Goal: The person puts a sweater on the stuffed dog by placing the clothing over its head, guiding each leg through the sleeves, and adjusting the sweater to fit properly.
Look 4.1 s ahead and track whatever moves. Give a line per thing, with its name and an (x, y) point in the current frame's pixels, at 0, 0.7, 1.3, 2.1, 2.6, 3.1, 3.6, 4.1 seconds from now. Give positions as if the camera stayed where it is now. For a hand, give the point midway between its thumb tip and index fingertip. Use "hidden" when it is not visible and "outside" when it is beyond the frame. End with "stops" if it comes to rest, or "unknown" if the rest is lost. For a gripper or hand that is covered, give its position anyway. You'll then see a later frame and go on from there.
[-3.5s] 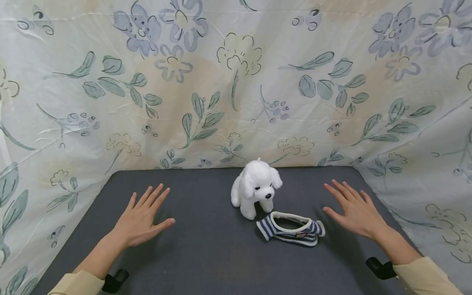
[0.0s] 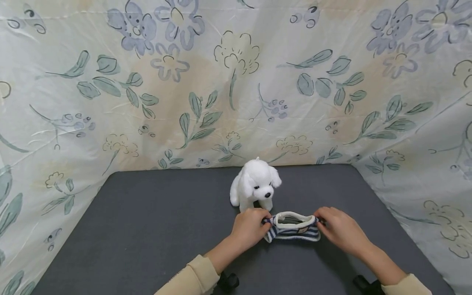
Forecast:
blue and white striped sweater: (293, 227) (292, 202) (278, 169) (260, 160) (259, 166) stops
left hand: (273, 222) (267, 200) (251, 167) (236, 157) (237, 166) (236, 163) (244, 169) (253, 177)
right hand: (318, 224) (321, 195) (307, 160) (286, 147) (283, 155) (280, 155) (274, 176) (273, 179)

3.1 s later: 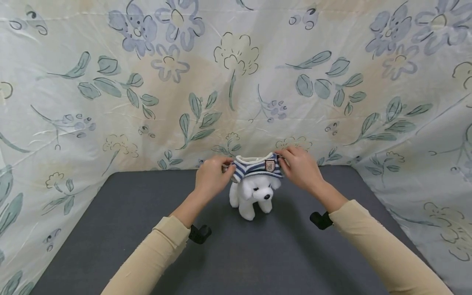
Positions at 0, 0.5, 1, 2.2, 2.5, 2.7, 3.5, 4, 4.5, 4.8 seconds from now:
white stuffed dog: (254, 191) (254, 191) (254, 191) (254, 191) (254, 191) (254, 191) (254, 191) (254, 191) (257, 176) (255, 176)
blue and white striped sweater: (257, 167) (258, 166) (258, 168) (259, 193) (259, 197) stops
left hand: (236, 163) (243, 170) (252, 178) (254, 208) (252, 210) (251, 211) (250, 211) (257, 202) (254, 180) (252, 182)
right hand: (279, 156) (273, 176) (272, 180) (279, 206) (276, 207) (275, 208) (274, 210) (278, 195) (268, 180) (271, 181)

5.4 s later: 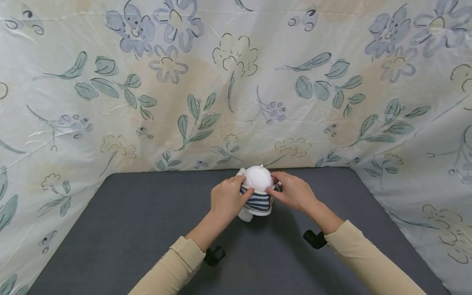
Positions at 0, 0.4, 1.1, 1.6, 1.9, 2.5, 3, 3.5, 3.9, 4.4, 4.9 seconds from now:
blue and white striped sweater: (258, 202) (257, 202) (257, 202) (256, 204) (257, 206) (256, 208) (255, 209) (253, 209) (252, 209) (249, 209) (247, 211)
right hand: (270, 185) (268, 184) (268, 181) (266, 181) (266, 184) (268, 188) (268, 190) (268, 191) (268, 191) (267, 195) (264, 197)

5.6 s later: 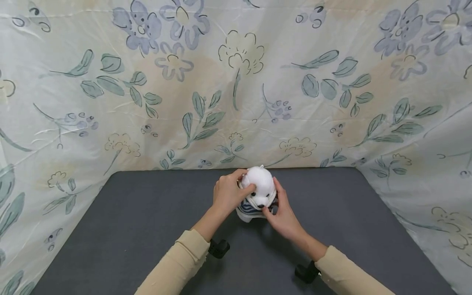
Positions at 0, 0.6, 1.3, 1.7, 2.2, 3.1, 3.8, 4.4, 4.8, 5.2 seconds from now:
right hand: (270, 193) (270, 192) (269, 193) (270, 190) (272, 188) (275, 189) (277, 188) (266, 178) (261, 181) (261, 182)

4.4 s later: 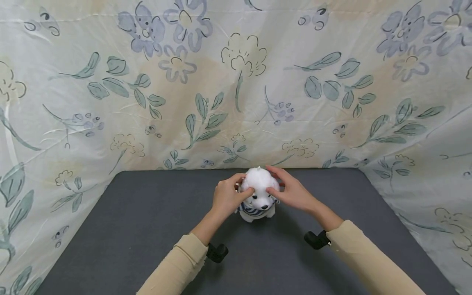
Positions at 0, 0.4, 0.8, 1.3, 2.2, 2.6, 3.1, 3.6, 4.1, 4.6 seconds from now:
white stuffed dog: (258, 193) (258, 192) (257, 193) (257, 193) (256, 192) (257, 191) (257, 192) (256, 191) (252, 193) (247, 202)
left hand: (253, 183) (252, 183) (252, 185) (246, 194) (240, 194) (242, 195) (246, 195) (247, 195) (243, 193) (237, 204)
right hand: (267, 178) (262, 181) (263, 182) (264, 182) (264, 182) (271, 184) (272, 194) (268, 195) (263, 192) (257, 200)

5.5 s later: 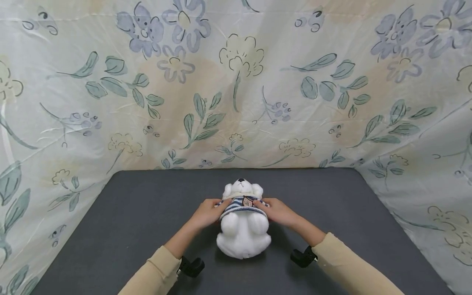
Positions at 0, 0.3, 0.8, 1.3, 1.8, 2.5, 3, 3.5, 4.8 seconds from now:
blue and white striped sweater: (243, 206) (243, 201) (242, 200) (251, 200) (252, 202) (252, 202) (251, 202) (250, 204) (249, 208)
left hand: (231, 207) (229, 205) (227, 196) (250, 211) (250, 214) (251, 216) (251, 213) stops
right hand: (255, 205) (259, 207) (258, 208) (257, 207) (264, 201) (258, 213) (258, 212) (257, 209) (255, 216)

